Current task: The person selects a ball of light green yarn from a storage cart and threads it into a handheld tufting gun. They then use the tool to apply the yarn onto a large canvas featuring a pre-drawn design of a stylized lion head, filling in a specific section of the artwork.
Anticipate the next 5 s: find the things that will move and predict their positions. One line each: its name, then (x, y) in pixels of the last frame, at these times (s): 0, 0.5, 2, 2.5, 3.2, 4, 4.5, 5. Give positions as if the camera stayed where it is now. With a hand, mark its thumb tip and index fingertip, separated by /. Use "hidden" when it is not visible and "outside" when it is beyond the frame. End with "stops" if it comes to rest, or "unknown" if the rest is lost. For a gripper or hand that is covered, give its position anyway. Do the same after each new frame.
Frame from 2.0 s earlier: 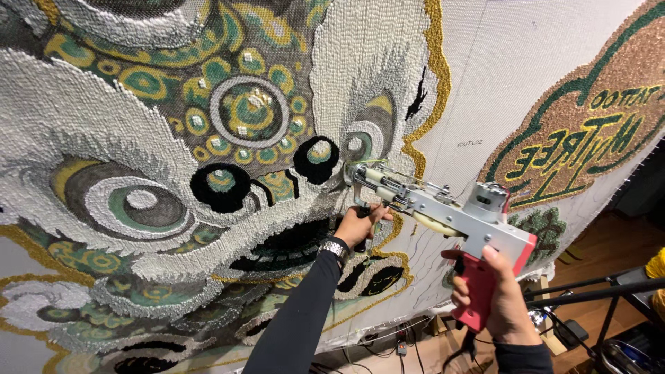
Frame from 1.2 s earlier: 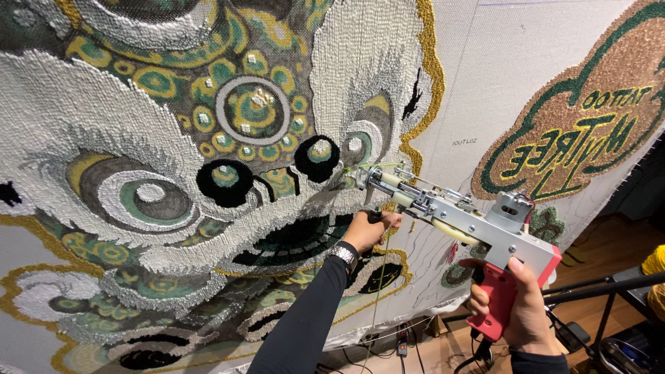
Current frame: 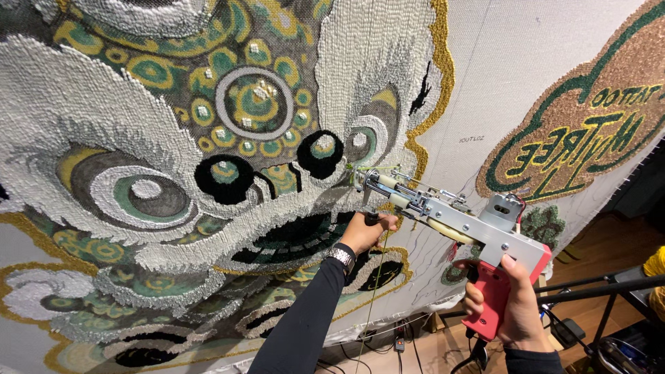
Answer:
silver and red tufting gun: (468, 225) (451, 215) (427, 206) (472, 214) (492, 221) (491, 229) (489, 234) (477, 229)
left hand: (394, 219)/(392, 221) (385, 207)/(385, 211) (374, 199)/(370, 191) (396, 204)/(398, 210) (340, 165)/(359, 175) (344, 168)/(345, 146) (333, 167)/(345, 141) (348, 195)/(346, 151)
right hand: (506, 258)/(464, 265) (475, 245)/(448, 254) (439, 239)/(423, 241) (516, 247)/(474, 249) (535, 261)/(477, 258) (533, 272)/(491, 267) (531, 280)/(492, 276) (522, 272)/(486, 274)

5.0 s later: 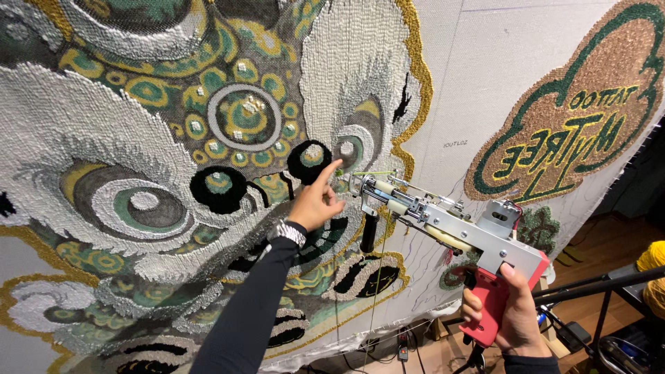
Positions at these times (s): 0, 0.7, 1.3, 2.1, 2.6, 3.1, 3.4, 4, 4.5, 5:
silver and red tufting gun: (463, 230) (464, 231) (456, 225) (440, 217) (402, 211) (403, 208) (405, 210) (424, 212) (467, 219) (451, 219)
left hand: (342, 204)/(338, 163) (383, 236)/(385, 239) (387, 232)/(381, 227) (379, 223)/(373, 220) (361, 204)/(357, 205) (354, 198)/(352, 199) (358, 197)/(354, 199) (370, 209)/(370, 199) (392, 216)/(394, 219) (385, 218)/(388, 220)
right hand: (507, 267)/(475, 272) (513, 264)/(457, 274) (496, 256)/(450, 265) (468, 242)/(432, 254) (403, 242)/(409, 244) (405, 234)/(400, 246) (408, 233)/(404, 247) (441, 243)/(425, 248) (507, 252)/(468, 255) (487, 249)/(449, 256)

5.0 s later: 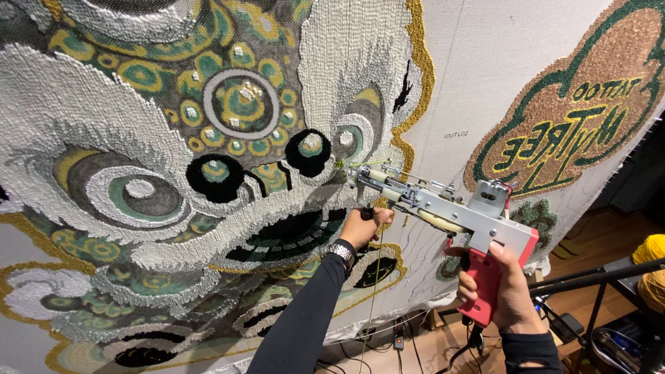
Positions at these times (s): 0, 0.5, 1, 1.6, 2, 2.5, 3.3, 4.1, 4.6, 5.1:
silver and red tufting gun: (457, 214) (450, 210) (413, 205) (411, 203) (419, 206) (460, 213) (457, 215) (427, 201) (403, 202) (408, 201)
left hand: (389, 212)/(391, 215) (382, 210)/(383, 213) (363, 197)/(362, 197) (356, 190)/(356, 192) (364, 197)/(364, 192) (389, 209)/(392, 208) (389, 215)/(391, 219) (375, 200)/(374, 204) (352, 190)/(348, 195) (355, 190)/(351, 195)
right hand: (496, 246)/(456, 252) (483, 237)/(458, 245) (420, 235)/(410, 239) (414, 232)/(407, 247) (428, 237)/(413, 245) (497, 243)/(465, 246) (492, 245)/(463, 256) (441, 233)/(427, 237) (406, 233)/(408, 245) (412, 231)/(407, 242)

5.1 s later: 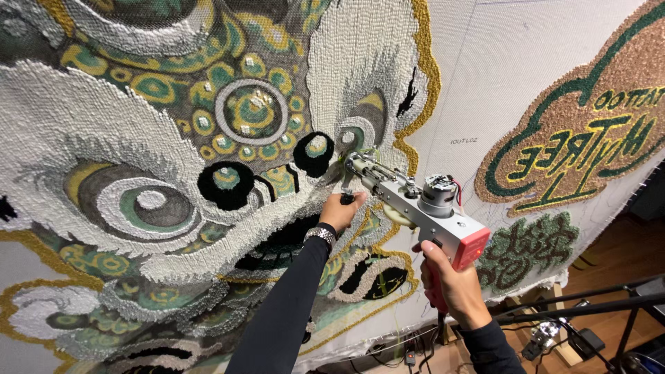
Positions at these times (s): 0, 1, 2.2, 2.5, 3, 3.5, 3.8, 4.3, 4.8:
silver and red tufting gun: (422, 212) (488, 221) (496, 234) (493, 230) (480, 225) (474, 225) (474, 228) (479, 231) (479, 232)
left hand: (366, 198)/(362, 203) (408, 211)/(406, 215) (340, 161)/(338, 163) (343, 162)/(339, 162) (339, 166)/(339, 161) (341, 156)/(339, 150) (338, 174)/(346, 165) (341, 168)/(338, 166) (336, 168)/(337, 158)
right hand: (427, 247)/(421, 257) (533, 259)/(485, 261) (540, 278)/(487, 274) (536, 275)/(489, 272) (522, 265)/(484, 266) (519, 261)/(471, 267) (517, 266)/(468, 272) (522, 269)/(473, 274) (523, 269)/(473, 275)

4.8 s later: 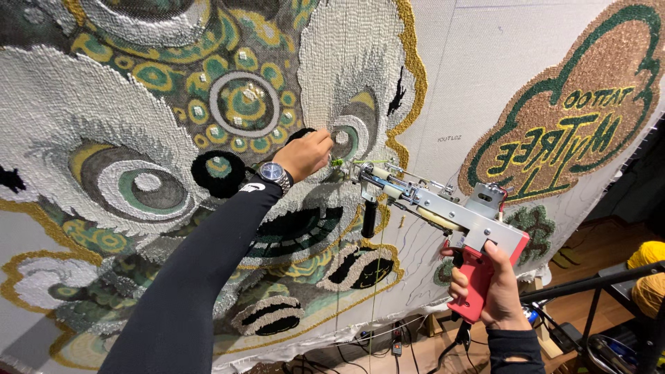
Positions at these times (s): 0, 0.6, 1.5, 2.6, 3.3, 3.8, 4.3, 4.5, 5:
silver and red tufting gun: (454, 213) (459, 215) (459, 217) (455, 228) (459, 232) (466, 233) (470, 233) stops
left hand: (325, 157)/(325, 148) (331, 152)/(329, 140) (326, 130)/(322, 124) (328, 165)/(325, 161) (333, 152)/(333, 154) (351, 146)/(339, 147) (346, 177)/(335, 176) (350, 166)/(337, 170) (347, 161)/(339, 170)
right hand: (491, 244)/(449, 253) (498, 249)/(455, 257) (499, 251)/(453, 259) (495, 260)/(448, 266) (501, 266)/(453, 271) (509, 269)/(459, 273) (512, 268)/(462, 272) stops

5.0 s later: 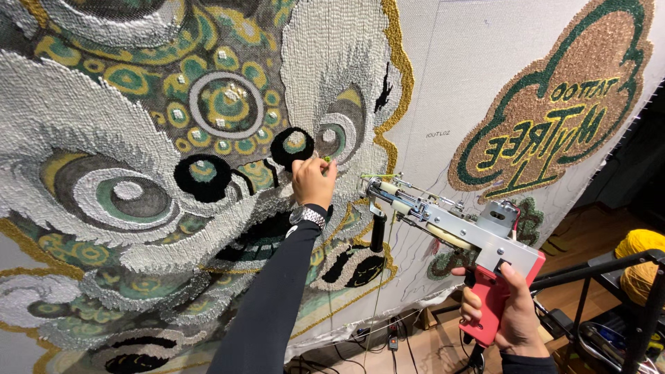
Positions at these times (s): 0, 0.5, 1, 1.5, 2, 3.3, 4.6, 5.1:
silver and red tufting gun: (463, 231) (463, 230) (460, 227) (458, 222) (455, 217) (447, 208) (427, 202) (386, 208)
left hand: (333, 162)/(326, 171) (334, 184)/(332, 188) (331, 178)/(328, 155) (328, 180)/(328, 145) (370, 223)/(361, 201) (372, 221)/(373, 224) (362, 208)/(361, 212) (333, 200)/(331, 207)
right hand: (507, 266)/(457, 270) (506, 265)/(457, 269) (503, 264)/(454, 268) (505, 259)/(452, 264) (511, 247)/(451, 259) (492, 233)/(444, 245) (456, 231)/(425, 239) (395, 241)/(403, 245)

